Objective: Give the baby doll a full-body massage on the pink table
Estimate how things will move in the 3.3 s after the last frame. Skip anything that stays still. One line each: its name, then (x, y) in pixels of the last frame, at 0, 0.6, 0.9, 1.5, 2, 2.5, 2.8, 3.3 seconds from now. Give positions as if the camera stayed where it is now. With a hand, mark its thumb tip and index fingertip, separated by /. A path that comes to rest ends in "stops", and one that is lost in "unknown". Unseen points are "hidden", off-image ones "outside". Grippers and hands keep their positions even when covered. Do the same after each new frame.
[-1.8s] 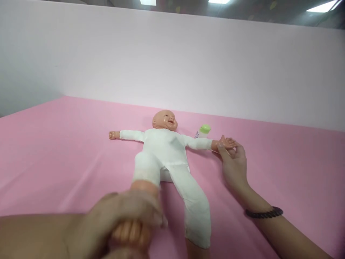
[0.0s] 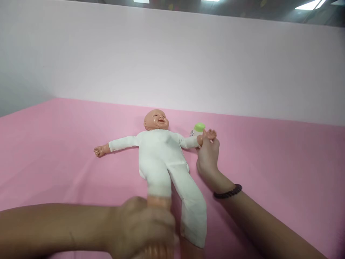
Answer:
left hand: outside/(183, 246) outside (155, 229)/(170, 217) outside (163, 244)/(178, 231) (154, 250)/(171, 226) (159, 193)/(169, 182) (167, 241)/(185, 220)
right hand: (202, 133)/(204, 130) (202, 132)/(203, 132) (190, 136)/(194, 131) (205, 134)/(204, 134) (172, 145)/(171, 137) (200, 132)/(201, 130) (172, 144)/(170, 135) (198, 132)/(198, 131)

